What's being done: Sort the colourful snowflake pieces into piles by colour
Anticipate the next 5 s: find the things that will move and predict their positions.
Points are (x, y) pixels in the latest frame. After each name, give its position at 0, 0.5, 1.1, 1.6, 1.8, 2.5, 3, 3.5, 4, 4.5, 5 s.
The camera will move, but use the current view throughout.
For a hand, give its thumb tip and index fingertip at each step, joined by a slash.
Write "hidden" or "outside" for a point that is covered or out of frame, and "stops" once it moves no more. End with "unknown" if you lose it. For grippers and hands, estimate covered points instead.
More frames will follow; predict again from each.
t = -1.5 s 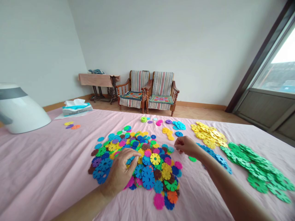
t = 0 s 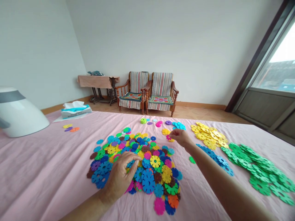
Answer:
pink snowflake piece: (168, 138) (158, 124) (159, 124) (159, 124) (159, 124) hidden hidden hidden hidden hidden hidden
pink snowflake piece: (168, 163) (168, 163) (168, 163) (169, 160) (168, 153) (160, 126) (158, 126) (158, 126) (158, 126) hidden hidden
pink snowflake piece: (156, 153) (156, 153) (156, 153) (156, 153) (156, 153) (156, 153) (156, 153) (156, 153) (156, 154) (165, 128) (162, 126)
right hand: (170, 136)/(171, 137) (161, 127)/(161, 126) (171, 160)/(170, 158) (171, 164)/(173, 161) (169, 154)/(172, 154) (163, 129)/(163, 129) (168, 132)/(166, 132) (162, 153)/(155, 150) (158, 154)/(153, 156) (166, 129)/(165, 130) unknown

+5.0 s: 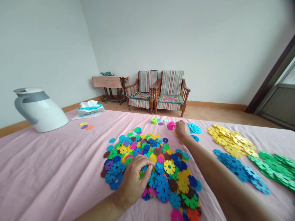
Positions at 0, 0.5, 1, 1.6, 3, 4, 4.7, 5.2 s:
pink snowflake piece: (161, 158) (161, 158) (161, 158) (161, 158) (161, 158) (161, 158) (182, 155) (176, 128)

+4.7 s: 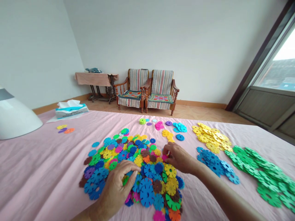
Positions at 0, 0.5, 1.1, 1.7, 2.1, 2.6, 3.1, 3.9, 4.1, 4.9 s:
pink snowflake piece: (165, 158) (163, 130) (159, 125) (159, 125) (159, 125) (159, 125) hidden hidden hidden hidden
pink snowflake piece: hidden hidden hidden hidden (153, 146) (154, 145) (158, 137) (159, 125) stops
right hand: (166, 159)/(165, 158) (167, 130)/(166, 131) (166, 125)/(162, 125) (156, 149)/(150, 146) (162, 150)/(158, 152) (157, 147)/(153, 145) (161, 136)/(160, 136) (166, 126)/(163, 125) (163, 139)/(161, 139) (159, 156)/(156, 155)

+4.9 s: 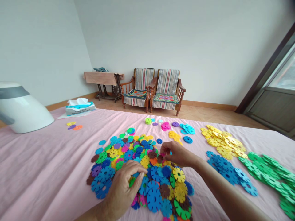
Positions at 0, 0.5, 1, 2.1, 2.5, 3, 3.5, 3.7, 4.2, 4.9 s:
pink snowflake piece: (165, 156) (169, 138) (166, 126) (166, 126) (166, 126) (166, 126) hidden hidden hidden hidden
red snowflake piece: hidden hidden hidden (165, 162) (165, 162) (165, 162) (163, 161) (163, 163) (165, 169) (173, 158)
left hand: (144, 173)/(147, 176) (144, 173)/(147, 176) (144, 173)/(147, 176) (144, 173)/(148, 176) (144, 173)/(148, 176) (144, 174)/(148, 177) (144, 174)/(147, 177) (144, 175)/(148, 176) (146, 180)/(154, 175) (156, 215)/(167, 186)
right hand: (166, 158)/(163, 157) (171, 137)/(171, 139) (171, 127)/(169, 127) (171, 160)/(165, 162) (175, 165)/(172, 166) (170, 165)/(166, 162) (167, 160)/(166, 160) (166, 163)/(163, 161) (166, 169)/(164, 171) (173, 157)/(173, 158)

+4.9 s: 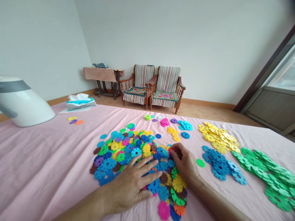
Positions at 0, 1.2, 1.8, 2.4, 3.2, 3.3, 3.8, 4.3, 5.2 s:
red snowflake piece: (171, 150) (170, 151) (164, 154) (109, 120) (88, 130) stops
left hand: (154, 199)/(164, 175) (142, 172)/(150, 169) (162, 155)/(165, 157) (110, 122)/(110, 122) (134, 157)/(140, 139) (141, 176)/(150, 151) (160, 183)/(169, 157) (141, 147)/(145, 147) (146, 185)/(150, 187)
right hand: (171, 150)/(171, 151) (171, 149)/(170, 149) (169, 156)/(165, 150) (170, 154)/(167, 150) (169, 154)/(166, 150) (169, 154)/(166, 150) (171, 153)/(168, 149) stops

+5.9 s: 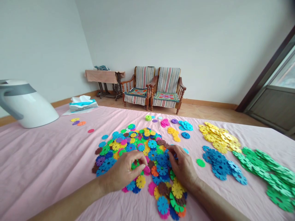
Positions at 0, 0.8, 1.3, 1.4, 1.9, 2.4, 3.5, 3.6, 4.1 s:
pink snowflake piece: (147, 161) (157, 158) (167, 123) (165, 122) stops
light blue snowflake piece: (152, 144) (152, 144) (152, 144) (152, 144) (152, 144) (152, 144) (190, 122) (189, 123) (186, 125)
left hand: (143, 166)/(146, 169) (152, 157)/(153, 159) (146, 154)/(149, 156) (146, 154)/(149, 157) (145, 151)/(147, 154) stops
right hand: (171, 153)/(167, 152) (160, 160)/(159, 162) (170, 126)/(168, 125) (168, 125)/(165, 124) (165, 135)/(163, 135) (154, 147)/(149, 144) (192, 122)/(192, 124) (191, 123)/(191, 125) (192, 129)/(191, 128)

